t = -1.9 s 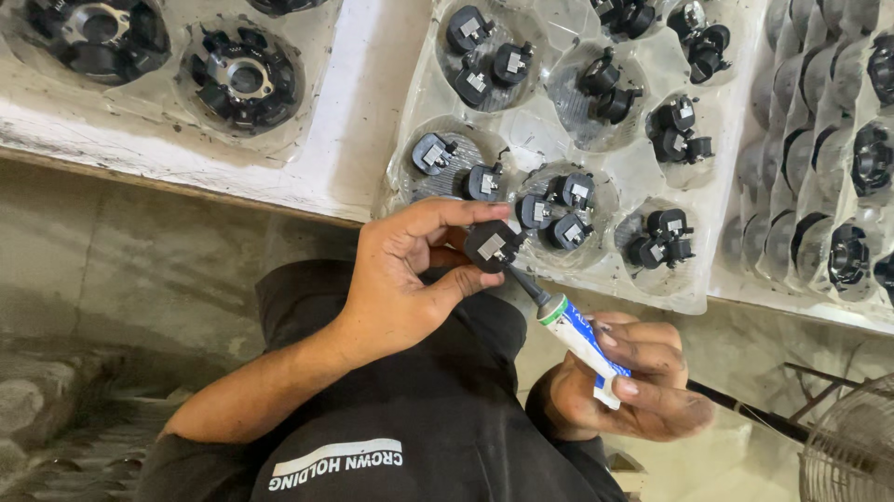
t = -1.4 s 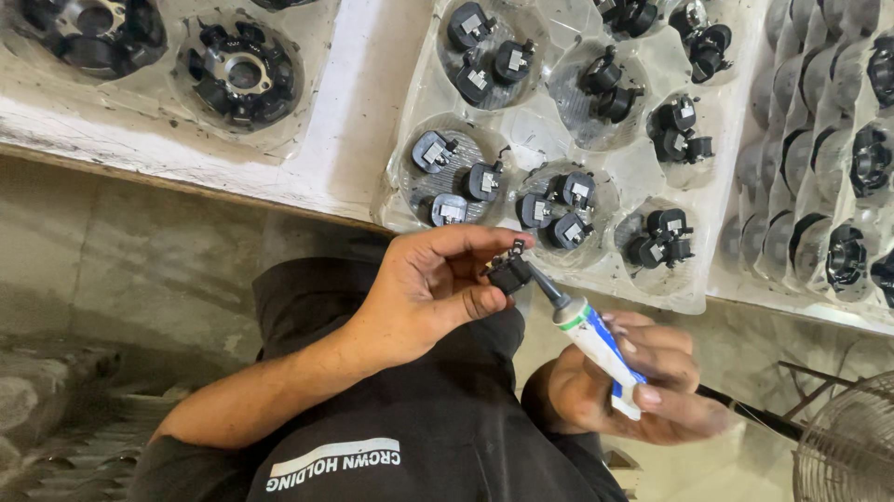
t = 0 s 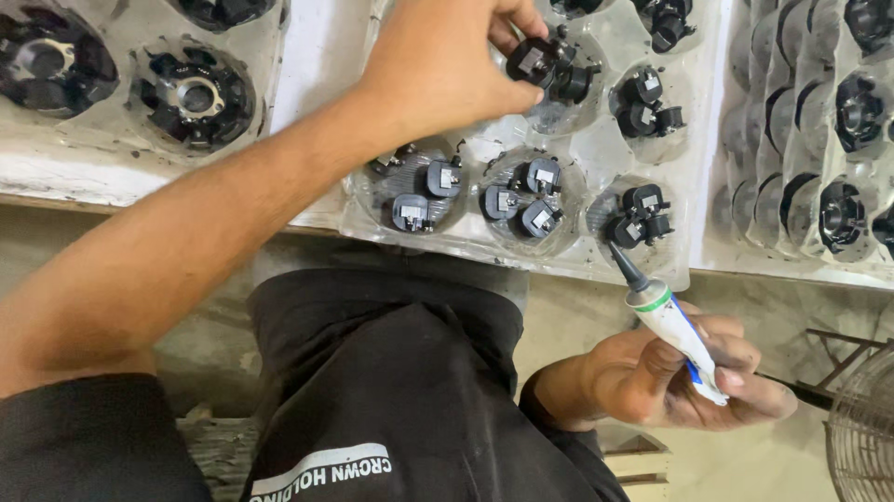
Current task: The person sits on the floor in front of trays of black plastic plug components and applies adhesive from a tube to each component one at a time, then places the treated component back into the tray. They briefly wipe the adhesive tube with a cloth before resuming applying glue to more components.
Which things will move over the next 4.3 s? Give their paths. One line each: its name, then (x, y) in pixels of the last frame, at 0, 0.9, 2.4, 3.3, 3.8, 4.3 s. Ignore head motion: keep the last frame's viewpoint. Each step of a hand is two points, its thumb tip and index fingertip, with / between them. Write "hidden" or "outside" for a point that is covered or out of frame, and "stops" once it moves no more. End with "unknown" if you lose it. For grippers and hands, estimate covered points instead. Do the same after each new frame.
white and blue adhesive tube: (672, 325) (673, 267) (571, 332) (534, 334) (532, 335) (549, 338)
black plastic plug component: (532, 61) (541, 124) stops
black plastic plug component: (560, 56) (566, 61) (455, 258) (431, 258) (438, 256) (456, 280)
left hand: (533, 101)/(527, 40) (558, 65)/(592, 45) (458, 273)/(455, 226) (427, 279)/(437, 223) (442, 283)/(440, 223) (443, 302)/(466, 246)
right hand: (686, 339)/(730, 376) (699, 305)/(727, 289) (577, 337)/(645, 371) (563, 353)/(609, 372) (542, 345)/(605, 374) (571, 334)/(623, 378)

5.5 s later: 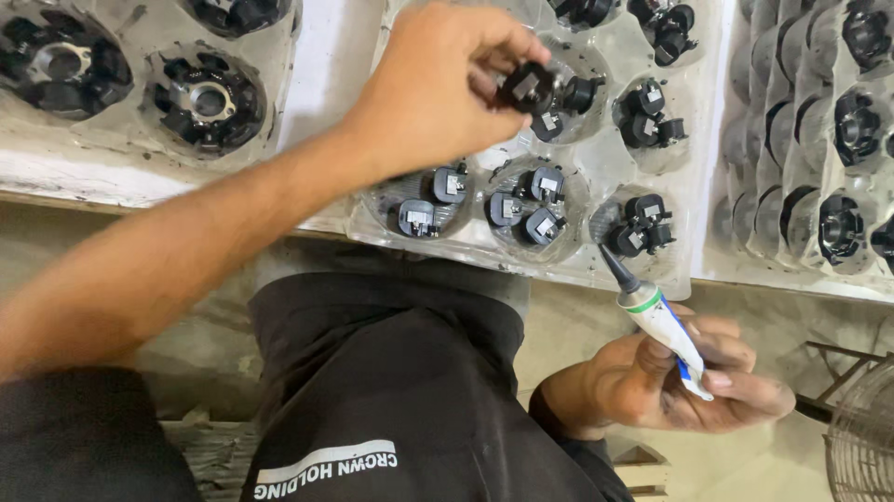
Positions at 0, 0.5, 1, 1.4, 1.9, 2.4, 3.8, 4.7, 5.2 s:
white and blue adhesive tube: (661, 322) (683, 306) (674, 311) (683, 311) (602, 292) (607, 313) (586, 321) (599, 321) (597, 315)
black plastic plug component: (528, 88) (558, 62) (554, 62) stops
black plastic plug component: (580, 95) (580, 95) (582, 96) (585, 98) (504, 196) (496, 212) (503, 237) (520, 269) (515, 262)
left hand: (516, 124)/(533, 63) (539, 66)/(560, 37) (606, 81)/(633, 53) (624, 135)/(646, 82) (512, 218)/(520, 156) (501, 240)/(505, 176) (498, 261)/(518, 202) (509, 294)/(525, 240) (505, 279)/(523, 232)
right hand: (673, 330)/(726, 376) (693, 313)/(741, 353) (685, 325)/(731, 362) (695, 321)/(737, 346) (610, 301)/(667, 327) (614, 322)/(673, 356) (601, 334)/(660, 364) (617, 325)/(683, 369) (613, 336)/(681, 364)

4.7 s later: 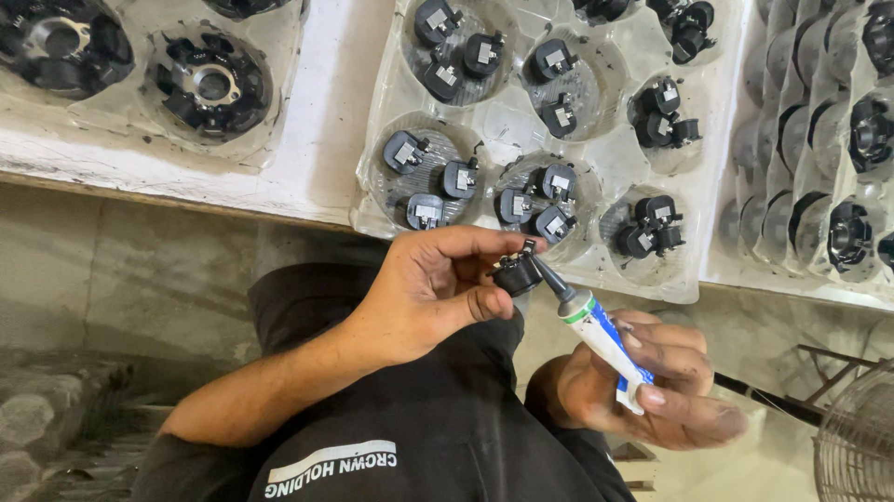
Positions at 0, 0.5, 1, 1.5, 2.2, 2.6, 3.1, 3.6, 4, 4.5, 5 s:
white and blue adhesive tube: (596, 330) (595, 325) (744, 360) (775, 363) (791, 376) (671, 355) (626, 342) stops
black plastic plug component: (517, 273) (513, 266) (620, 78) (609, 82) (596, 88) stops
black plastic plug component: (637, 241) (637, 241) (637, 241) (637, 241) (657, 250) (568, 270) (550, 259) (551, 256) (546, 251) (559, 289) (553, 283)
left hand: (505, 300)/(523, 244) (501, 284)/(521, 236) (607, 107)/(608, 59) (658, 138)/(639, 105) (663, 285)/(709, 225) (584, 294)/(601, 233) (551, 275)/(575, 219) (547, 281)/(569, 221) (549, 279)/(566, 219) (554, 308)/(571, 259) (540, 299)/(563, 255)
right hand: (615, 336)/(681, 383) (611, 347)/(679, 379) (761, 375)/(791, 418) (798, 375)/(812, 422) (797, 389)/(821, 417) (692, 371)/(733, 394) (665, 369)/(689, 387) (642, 367)/(697, 390) (658, 359)/(698, 390) (669, 347)/(707, 400) (661, 352)/(704, 396)

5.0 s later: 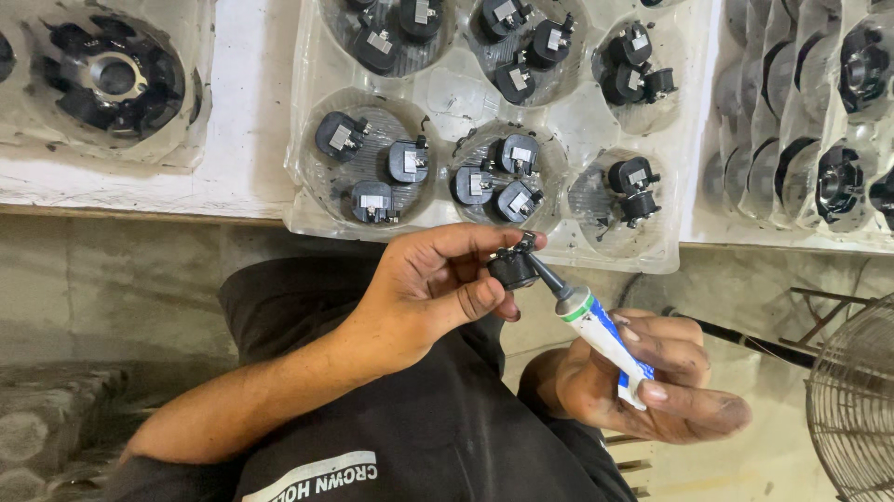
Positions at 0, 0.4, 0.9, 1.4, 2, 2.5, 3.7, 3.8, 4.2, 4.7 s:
white and blue adhesive tube: (596, 329) (702, 376) (768, 382) (744, 321) (719, 291) (648, 290) (557, 334) (554, 335) (556, 338) (602, 347)
black plastic plug component: (511, 268) (543, 265) (610, 230) (597, 225) stops
black plastic plug component: (631, 176) (631, 176) (631, 176) (631, 176) (630, 177) (552, 230) (473, 272) (474, 273) (470, 273) (465, 283)
left hand: (495, 289)/(519, 237) (533, 280)/(555, 224) (598, 202)/(622, 212) (612, 170)/(644, 166) (625, 181)/(659, 163) (562, 269)/(582, 184) (451, 288)/(482, 241) (450, 289)/(481, 242) (445, 286)/(481, 245) (447, 305)/(474, 248)
right hand: (627, 334)/(674, 376) (708, 380)/(756, 419) (782, 388)/(813, 431) (759, 345)/(795, 361) (746, 325)/(764, 314) (682, 333)/(697, 324) (587, 377)/(629, 391) (583, 403)/(628, 392) (584, 386)/(626, 389) (645, 384)/(689, 383)

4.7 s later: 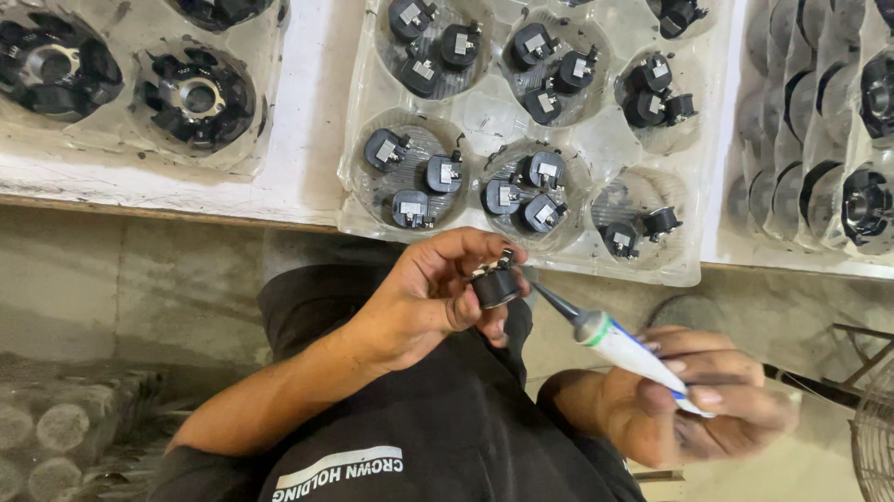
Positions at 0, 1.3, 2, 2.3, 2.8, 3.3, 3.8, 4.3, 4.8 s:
white and blue adhesive tube: (624, 350) (582, 340) (579, 345) (608, 365) (809, 427) (804, 424) (795, 409) (784, 407) (668, 363)
black plastic plug component: (494, 286) (485, 262) (487, 260) (499, 260) (637, 200) hidden hidden hidden (627, 189)
black plastic plug component: (661, 220) (661, 220) (661, 220) (661, 220) (661, 220) (661, 220) (634, 229) (602, 239) (560, 252)
left hand: (478, 303)/(504, 252) (469, 272)/(485, 228) (477, 273)/(487, 226) (502, 276)/(506, 222) (609, 215)/(641, 177) (609, 185)/(621, 181) (703, 230)/(736, 216) (702, 239)/(770, 209) (587, 287)/(606, 209)
right hand: (666, 385)/(711, 388) (595, 350)/(634, 366) (596, 361)/(629, 372) (632, 407)/(674, 401) (790, 473)/(869, 465) (802, 458)/(858, 452) (809, 442)/(841, 434) (796, 436)/(832, 423) (683, 400)/(710, 401)

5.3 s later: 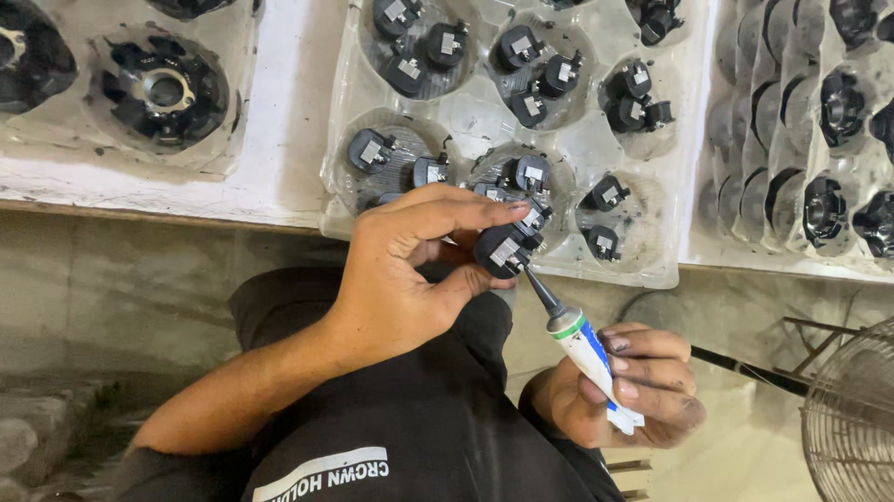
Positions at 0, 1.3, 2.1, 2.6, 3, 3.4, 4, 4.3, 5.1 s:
white and blue adhesive tube: (584, 349) (582, 342) (589, 343) (586, 328) (737, 388) (769, 400) (756, 378) (749, 367) (613, 355)
black plastic plug component: (501, 251) (494, 252) (507, 279) (498, 270) (588, 226) (655, 239) (638, 232) stops
black plastic plug component: (627, 113) (627, 113) (627, 113) (627, 113) (627, 113) (627, 113) hidden hidden (488, 232)
left hand: (499, 267)/(520, 211) (493, 281)/(509, 217) (492, 301)/(513, 251) (484, 290)/(512, 243) (581, 255)/(610, 206) (644, 256)/(646, 220) (655, 128)/(638, 107) (631, 135)/(640, 93) (508, 265)/(512, 197)
right hand: (596, 382)/(626, 388) (601, 367)/(632, 379) (607, 364)/(644, 376) (609, 351)/(647, 362) (758, 415)/(776, 433) (794, 421)/(796, 425) (787, 408)/(785, 407) (777, 401)/(775, 397) (625, 387)/(656, 384)

